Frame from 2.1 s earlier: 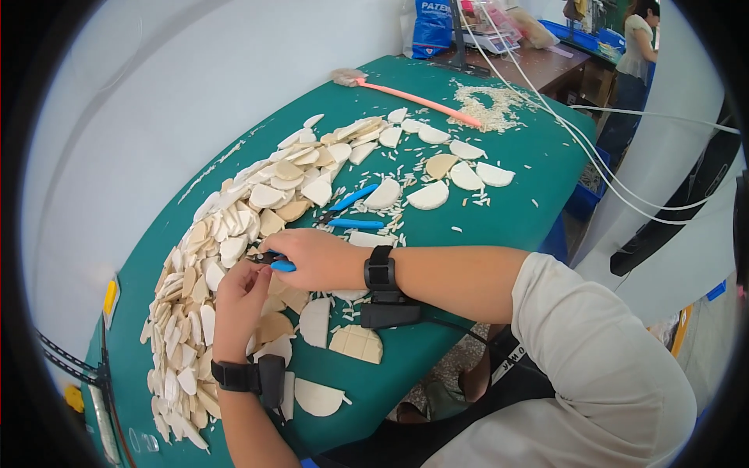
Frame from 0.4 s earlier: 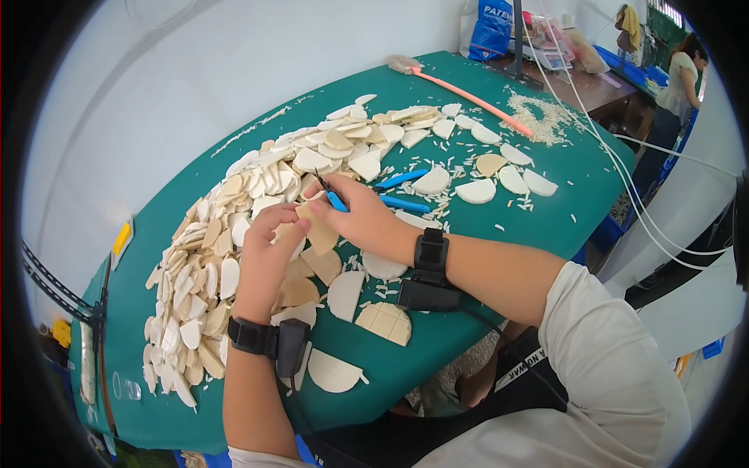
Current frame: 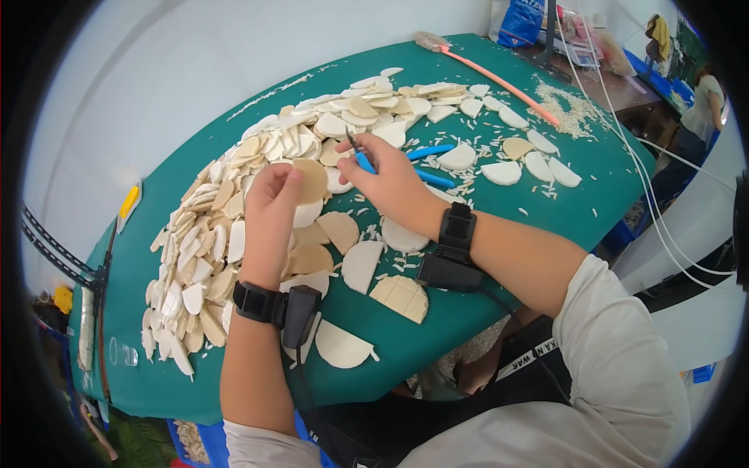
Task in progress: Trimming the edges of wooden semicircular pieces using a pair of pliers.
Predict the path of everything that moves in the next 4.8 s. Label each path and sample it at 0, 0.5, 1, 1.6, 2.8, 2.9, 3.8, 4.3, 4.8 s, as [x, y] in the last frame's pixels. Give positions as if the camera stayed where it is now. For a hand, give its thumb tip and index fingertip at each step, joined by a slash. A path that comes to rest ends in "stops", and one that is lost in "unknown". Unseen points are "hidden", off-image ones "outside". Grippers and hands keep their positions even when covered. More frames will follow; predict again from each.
blue-handled cutting pliers: [362, 158] [360, 155] [359, 158] [361, 154] [364, 154] [362, 153] [376, 143] [353, 169] [348, 189]
beige semicircular wooden piece: [308, 181] [270, 198] [372, 282] [316, 213] hidden hidden hidden hidden hidden
grid-marked beige semicircular piece: [400, 297] [400, 297] [400, 297] [365, 245] hidden hidden [278, 239] [273, 231] [277, 242]
white semicircular wooden piece: [362, 266] [362, 266] [362, 266] [362, 266] [362, 266] [362, 266] [301, 194] [289, 179] [311, 202]
left hand: [294, 171]/[299, 168] [310, 200]/[306, 196] [384, 317]/[396, 275] [355, 225]/[354, 221] [382, 284]/[336, 259] [380, 285]/[333, 261] [278, 201]/[326, 190] [289, 180]/[300, 175] [310, 213]/[317, 202]
right hand: [340, 164]/[342, 153] [341, 162]/[346, 151] [338, 164]/[343, 159] [338, 162]/[345, 156] [346, 155]/[352, 150] [344, 156]/[350, 152] [351, 149]/[353, 140] [338, 175]/[342, 159] [335, 199]/[332, 177]

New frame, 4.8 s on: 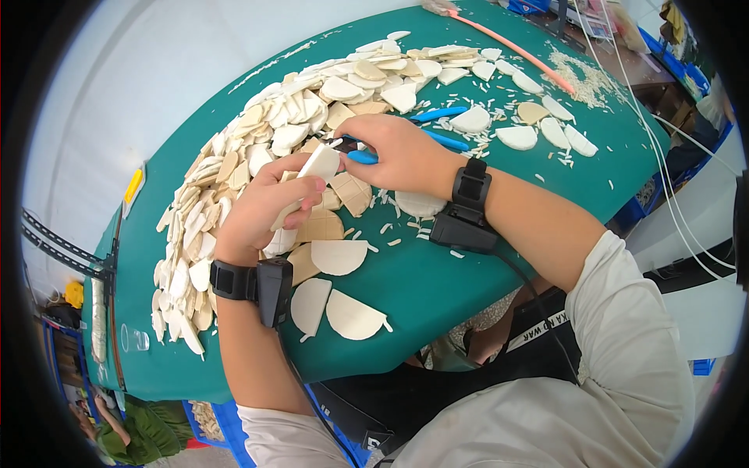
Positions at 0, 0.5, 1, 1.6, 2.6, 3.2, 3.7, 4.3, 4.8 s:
blue-handled cutting pliers: [357, 152] [356, 152] [358, 153] [358, 152] [358, 156] [357, 155] [358, 160] [364, 138] [354, 179]
white semicircular wooden piece: [318, 166] [318, 169] [312, 169] [314, 166] [314, 169] [310, 169] [313, 176] [289, 156] [268, 171]
left hand: [318, 178]/[325, 167] [318, 183]/[323, 171] [311, 178]/[319, 170] [315, 179]/[323, 173] [315, 181]/[318, 170] [314, 183]/[331, 171] [314, 185]/[330, 172] [292, 162]/[306, 144] [263, 132]/[265, 134]
right hand: [344, 163]/[340, 141] [344, 166]/[342, 144] [348, 166]/[343, 144] [345, 161]/[340, 140] [350, 169]/[341, 145] [358, 167]/[341, 148] [355, 170]/[341, 148] [364, 145]/[357, 108] [349, 213]/[342, 169]

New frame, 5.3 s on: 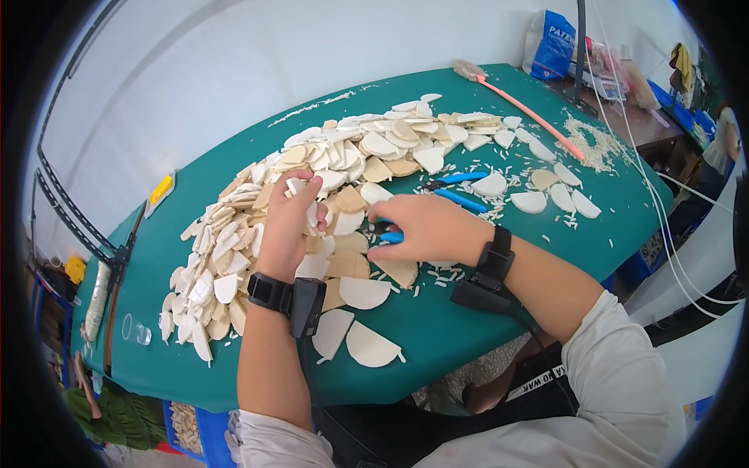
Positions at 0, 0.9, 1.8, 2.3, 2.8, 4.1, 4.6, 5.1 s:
blue-handled cutting pliers: [387, 232] [387, 201] [399, 187] [400, 186] [400, 186] [374, 220] [394, 187] [406, 176]
white semicircular wooden piece: [304, 199] [347, 222] [321, 198] hidden hidden [286, 211] [281, 213] hidden
beige semicircular wooden piece: [398, 270] [377, 224] [353, 176] [353, 175] [356, 181] [283, 184] [276, 192] [354, 222]
beige semicircular wooden piece: [349, 199] [349, 199] [349, 199] [349, 199] [349, 199] [349, 199] [374, 200] [378, 176]
left hand: [319, 179]/[313, 175] [377, 230]/[359, 229] [345, 179]/[349, 183] [346, 182]/[352, 185] [351, 185]/[354, 189] [270, 174]/[282, 168] [261, 175]/[274, 176] [355, 189]/[367, 195]
right hand: [377, 253]/[376, 214] [377, 213]/[367, 185] [379, 189]/[390, 191] [382, 185]/[393, 190] [383, 183]/[399, 195] [366, 236]/[363, 207] [381, 192]/[381, 178] [384, 178]/[381, 169]

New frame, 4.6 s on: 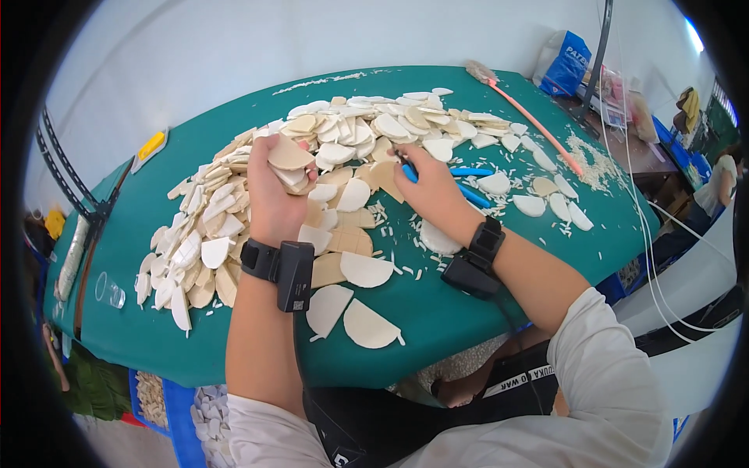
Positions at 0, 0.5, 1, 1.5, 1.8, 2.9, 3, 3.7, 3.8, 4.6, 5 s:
blue-handled cutting pliers: [407, 168] [424, 160] [427, 163] [417, 170] [420, 169] [415, 168] [417, 167] [418, 167] [417, 169] [386, 212] [389, 213]
beige semicircular wooden piece: [289, 153] [368, 196] [364, 199] hidden hidden hidden hidden hidden hidden hidden hidden
beige semicircular wooden piece: [387, 178] [398, 154] [382, 146] [373, 140] [371, 145] [377, 148] [379, 148] [384, 151] [384, 154] [320, 119] [332, 124]
left hand: [277, 134]/[288, 138] [375, 162]/[383, 171] [376, 147]/[378, 161] [361, 138]/[367, 154] [362, 140]/[368, 153] [368, 144]/[374, 157] [371, 145]/[374, 160] [377, 150]/[377, 159] [378, 152]/[379, 159] [310, 122]/[319, 134] [322, 125]/[330, 143]
right hand: [394, 172]/[395, 158] [404, 157]/[399, 148] [400, 159]/[409, 156] [396, 164]/[409, 171] [397, 164]/[411, 173] [395, 165]/[401, 176] [396, 164]/[402, 176] [399, 167]/[404, 177] [399, 166]/[405, 174] [393, 222]/[359, 193] [395, 219]/[363, 200]

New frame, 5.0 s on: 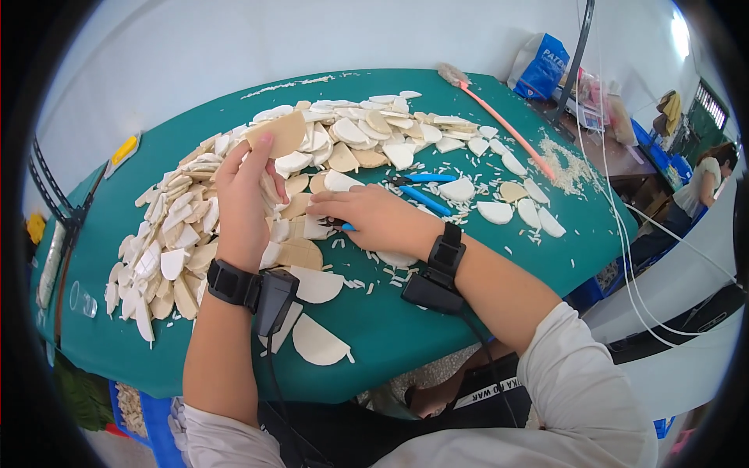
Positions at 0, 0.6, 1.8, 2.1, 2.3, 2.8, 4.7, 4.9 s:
blue-handled cutting pliers: [342, 225] [336, 222] [379, 175] [370, 172] stops
beige semicircular wooden piece: [276, 135] [283, 142] [301, 207] [293, 204] hidden hidden hidden hidden
white semicircular wooden piece: [316, 212] [310, 220] [332, 158] [319, 147] [332, 150] [336, 154] [337, 160] [337, 161]
left hand: [264, 136]/[274, 155] [273, 141]/[284, 148] [312, 164]/[315, 177] [301, 159]/[308, 165] [309, 161]/[316, 164] [311, 163]/[318, 169] [315, 169]/[320, 173] [318, 166]/[321, 175]
right hand: [347, 230]/[314, 211] [334, 231]/[323, 214] [362, 166]/[354, 143] [348, 171]/[353, 171] [341, 177]/[348, 179] [340, 177]/[345, 184] [343, 179]/[350, 171] [348, 180]/[351, 175]

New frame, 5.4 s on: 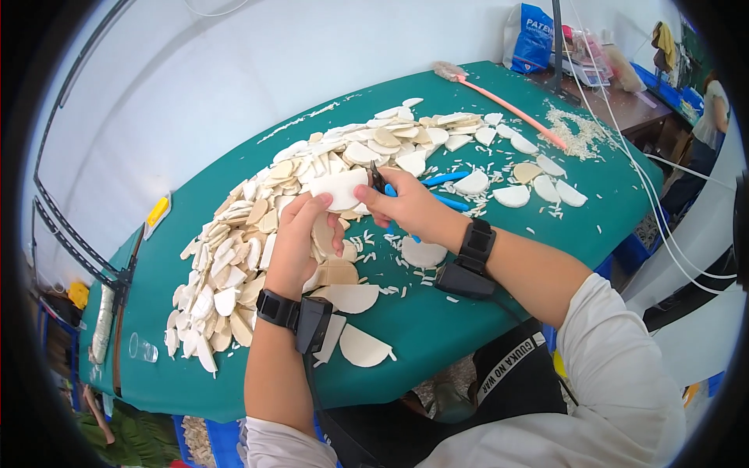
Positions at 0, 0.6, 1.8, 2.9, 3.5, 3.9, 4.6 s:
blue-handled cutting pliers: [384, 187] [369, 205] [379, 194] [367, 225] [366, 238] [366, 237] [385, 205]
white semicircular wooden piece: [339, 190] [349, 205] [346, 181] [343, 223] [350, 244] [363, 247] [372, 196]
stack of semicircular wooden pieces: hidden hidden [340, 203] [329, 227] [342, 246] [347, 245] [359, 198]
left hand: [327, 196]/[332, 210] [337, 201]/[343, 214] [337, 185]/[330, 166] [336, 229]/[324, 188] [346, 224]/[357, 213] [364, 260]/[354, 205] [301, 168]/[326, 190]
right hand: [354, 189]/[363, 202] [351, 237]/[349, 192] [343, 195]/[352, 205] [359, 247]/[340, 207] [370, 248]/[336, 228] [371, 247]/[339, 225] [348, 229]/[355, 184]

